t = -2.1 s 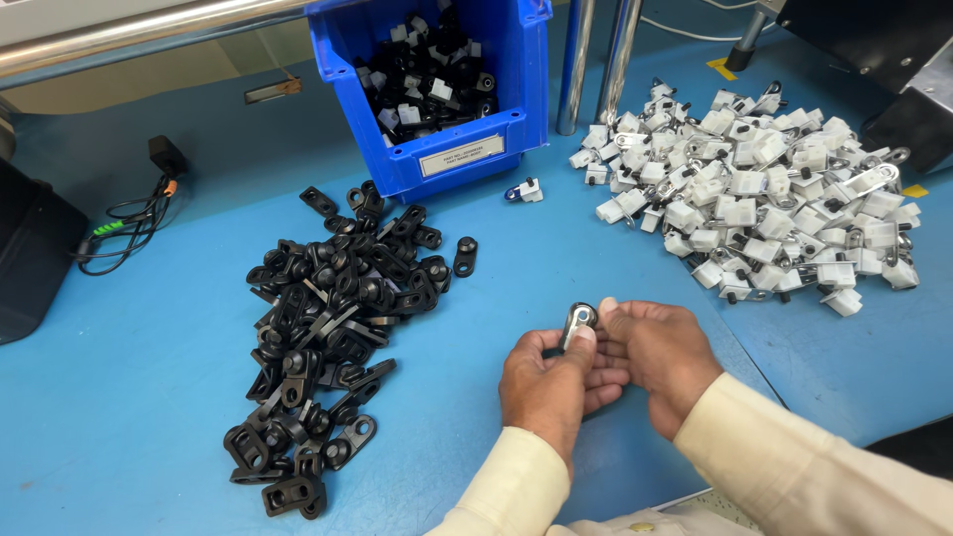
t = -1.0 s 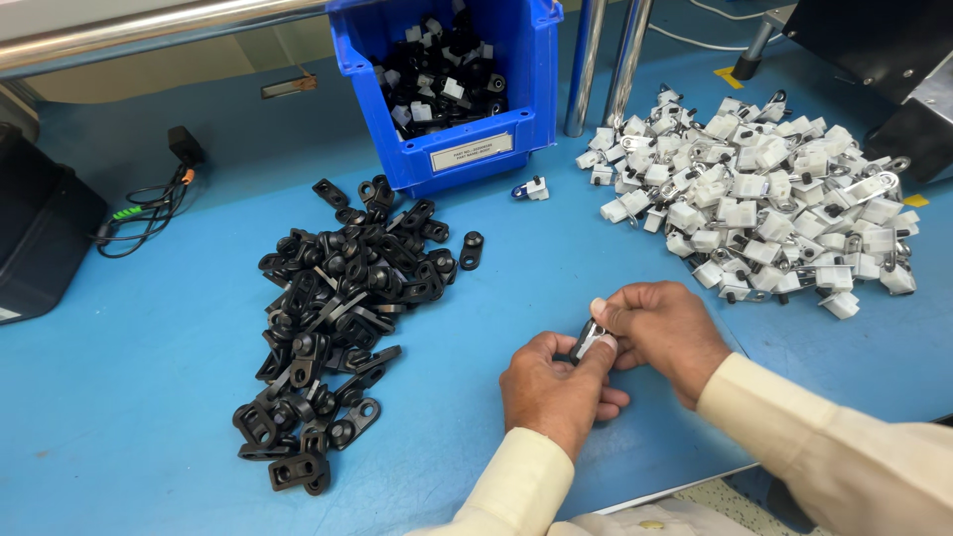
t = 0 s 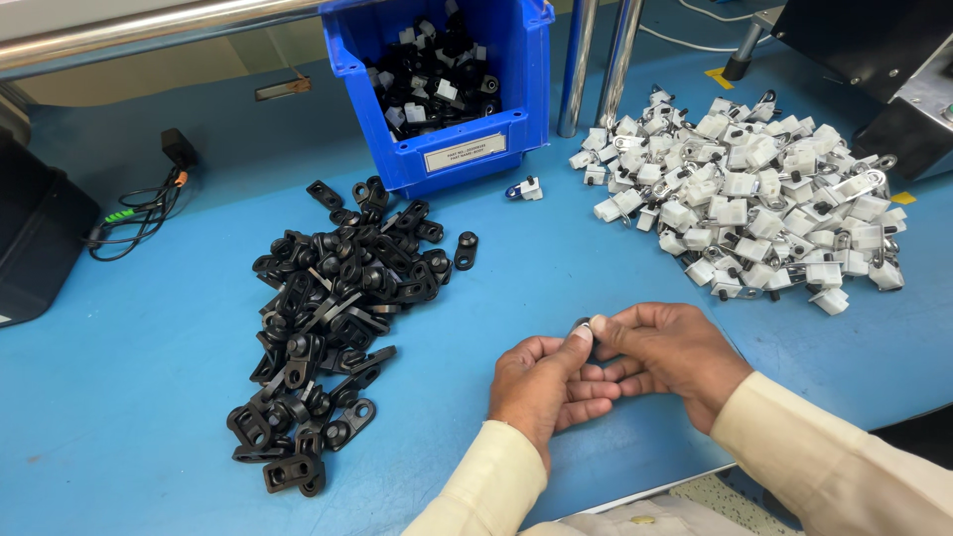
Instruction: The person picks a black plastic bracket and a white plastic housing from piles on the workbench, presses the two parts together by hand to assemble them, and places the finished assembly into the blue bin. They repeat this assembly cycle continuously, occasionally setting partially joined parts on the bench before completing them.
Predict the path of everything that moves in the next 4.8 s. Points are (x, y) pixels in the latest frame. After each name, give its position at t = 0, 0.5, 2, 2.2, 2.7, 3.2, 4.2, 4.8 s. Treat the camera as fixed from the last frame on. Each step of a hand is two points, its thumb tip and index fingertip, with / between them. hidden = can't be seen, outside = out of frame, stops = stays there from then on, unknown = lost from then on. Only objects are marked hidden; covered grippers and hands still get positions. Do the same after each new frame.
black bracket and white housing assembly: (585, 333) (580, 331) (580, 330) (588, 333) (563, 345) (517, 282) hidden hidden
black plastic bracket: (465, 250) (465, 250) (465, 250) (465, 250) (465, 250) (465, 250) (496, 318) (510, 348)
white plastic housing with metal tab: (527, 189) (527, 189) (527, 189) (527, 189) (527, 189) (527, 189) (527, 189) (556, 239)
left hand: (581, 330)/(585, 352) (582, 329)/(584, 350) (586, 334)/(584, 346) (588, 335)/(587, 353) (566, 364)/(555, 343) (518, 408)/(510, 388) (494, 325)/(483, 316) (493, 358)/(481, 344)
right hand: (602, 322)/(606, 343) (609, 335)/(597, 340) (610, 342)/(596, 342) (604, 349)/(593, 306) (589, 348)/(575, 326) (546, 281)/(525, 257) (533, 204)/(533, 179) (602, 279)/(595, 256)

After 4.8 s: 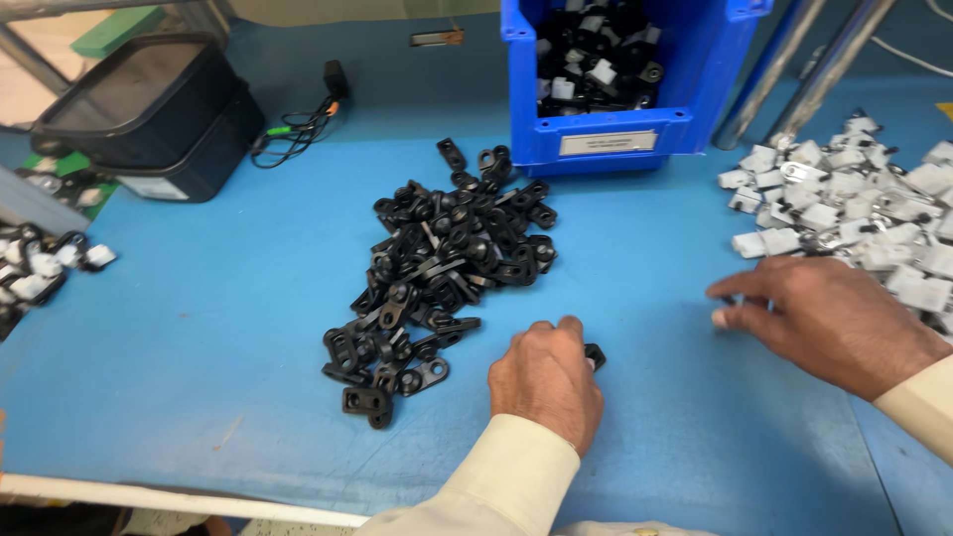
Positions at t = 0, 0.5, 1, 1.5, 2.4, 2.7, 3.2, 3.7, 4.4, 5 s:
black plastic bracket: (593, 357) (611, 372) (675, 387) (666, 398) (668, 400) (657, 375) (662, 393) (654, 375) (655, 381) (649, 373)
white plastic housing with metal tab: (680, 261) (700, 325) (687, 354) (689, 371) (677, 373) (674, 364) (676, 363) (676, 364) (678, 361) (680, 369)
left hand: (578, 366)/(570, 348) (606, 360)/(585, 366) (675, 372)/(649, 373) (668, 385)/(651, 391) (658, 366)/(649, 370) (712, 402)/(667, 407) (666, 373)/(667, 400) (699, 394)/(677, 414) (687, 398)/(674, 411) (692, 391)/(668, 408)
right hand: (725, 322)/(723, 294) (690, 341)/(701, 307) (689, 370)/(687, 341) (691, 392)/(693, 345) (676, 386)/(672, 352) (680, 371)/(673, 352) (675, 370)/(671, 340) (673, 363)/(675, 364) (670, 362)/(684, 370) (680, 367)/(679, 377)

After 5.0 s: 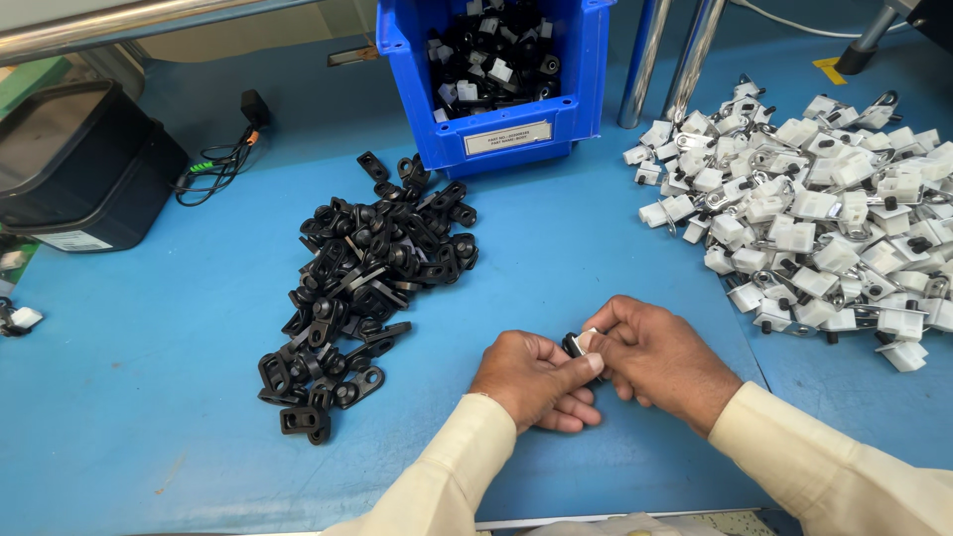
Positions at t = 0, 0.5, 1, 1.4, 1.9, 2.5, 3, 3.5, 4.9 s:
left hand: (597, 359)/(582, 378) (566, 347)/(579, 362) (562, 348)/(567, 359) (585, 358)/(566, 371) (555, 346)/(565, 364) (573, 358)/(561, 374) (572, 360)/(565, 376) (549, 344)/(562, 366) (576, 359)/(589, 381)
right hand: (586, 338)/(590, 347) (581, 347)/(594, 338) (572, 346)/(590, 340) (573, 350)/(578, 336) (570, 350)/(579, 336) (568, 354)/(576, 334) (575, 348)/(581, 333) (571, 346)/(575, 324) (580, 340)/(585, 345)

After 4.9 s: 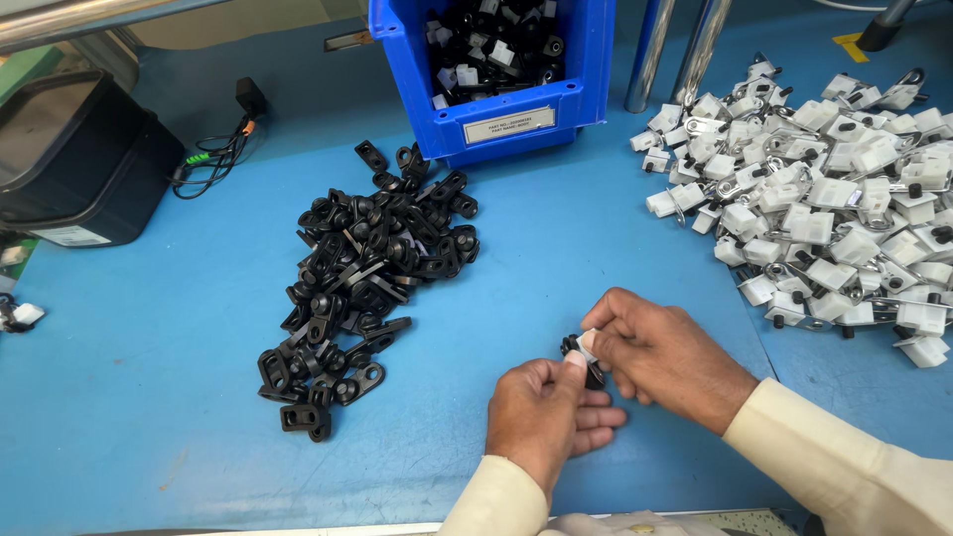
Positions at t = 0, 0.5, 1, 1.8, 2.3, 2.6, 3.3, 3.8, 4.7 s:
black plastic bracket: (581, 360) (575, 336) (580, 340) (592, 369) (580, 346) (591, 334) (622, 350) (660, 347) (622, 315)
white plastic housing with metal tab: (588, 345) (593, 333) (595, 333) (590, 360) (579, 344) (588, 332) (618, 347) (660, 344) (622, 306)
left hand: (580, 357)/(594, 379) (599, 355)/(600, 355) (610, 357)/(608, 357) (602, 385)/(591, 347) (593, 365)/(579, 340) (602, 350)/(584, 327) (642, 358)/(621, 336) (643, 342)/(634, 337) (618, 313)/(630, 320)
right hand: (584, 337)/(589, 342) (598, 323)/(597, 325) (592, 322)/(593, 324) (607, 350)/(606, 368) (622, 387)/(598, 350) (611, 333)/(613, 356) (640, 345)/(635, 356) (676, 305)/(651, 320) (642, 313)/(639, 335)

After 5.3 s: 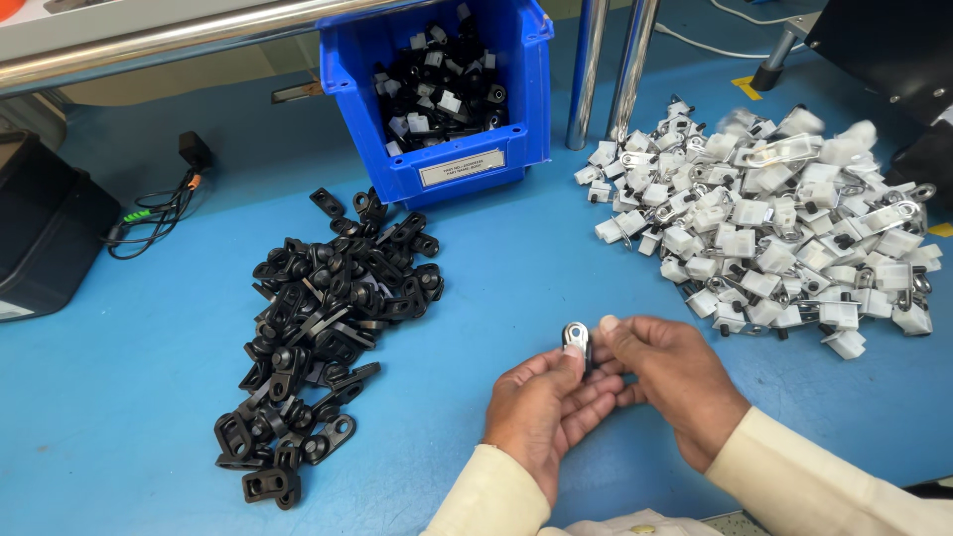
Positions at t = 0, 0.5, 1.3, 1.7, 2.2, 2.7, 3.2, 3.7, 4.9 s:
black plastic bracket: (576, 348) (579, 340) (584, 348) (575, 350) (590, 350) (589, 352) (597, 353) (599, 345) (567, 366)
white plastic housing with metal tab: (575, 339) (581, 339) (586, 345) (578, 349) (591, 347) (595, 349) (596, 352) (600, 345) (568, 357)
left hand: (574, 350)/(592, 355) (585, 347)/(598, 349) (592, 347)/(592, 358) (593, 351)/(589, 359) (601, 351)/(591, 357) (610, 356)/(592, 362) (621, 365)/(599, 367) (602, 347)/(588, 360) (574, 379)/(562, 366)
right hand: (604, 320)/(591, 356) (592, 338)/(595, 350) (596, 318)/(595, 353) (586, 327)/(593, 355) (604, 314)/(600, 341) (609, 307)/(601, 335) (597, 318)/(605, 347) (618, 366)/(595, 326) (593, 356)/(584, 346)

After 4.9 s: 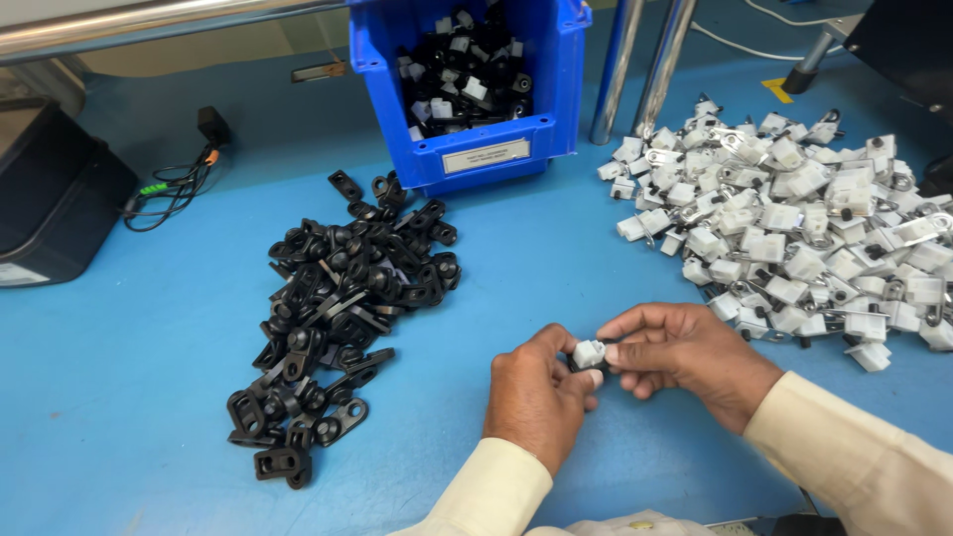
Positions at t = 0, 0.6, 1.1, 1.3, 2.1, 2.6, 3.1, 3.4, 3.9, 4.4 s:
white plastic housing with metal tab: (654, 220) (643, 224) (581, 345) (577, 340) (657, 338) (650, 333) (631, 321) (604, 335) (595, 342) (591, 353)
black plastic bracket: hidden hidden hidden hidden (541, 305) (556, 360) (565, 361) (603, 364) (586, 356) (579, 353)
left hand: (595, 375)/(582, 362) (498, 434)/(503, 418) (475, 392)/(479, 380) (455, 354)/(450, 338) (527, 297)/(529, 284) (547, 358)/(539, 337) (551, 360)/(541, 356) (582, 352)/(572, 359) (576, 355)/(573, 368) (565, 340)/(569, 360)
right hand: (614, 353)/(604, 343) (623, 238)/(621, 209) (600, 310)/(594, 283) (567, 371)/(557, 325) (655, 352)/(653, 318) (640, 348)/(650, 320) (629, 336)/(632, 315) (604, 351)/(607, 328) (594, 358)/(600, 330) (596, 366)/(592, 341)

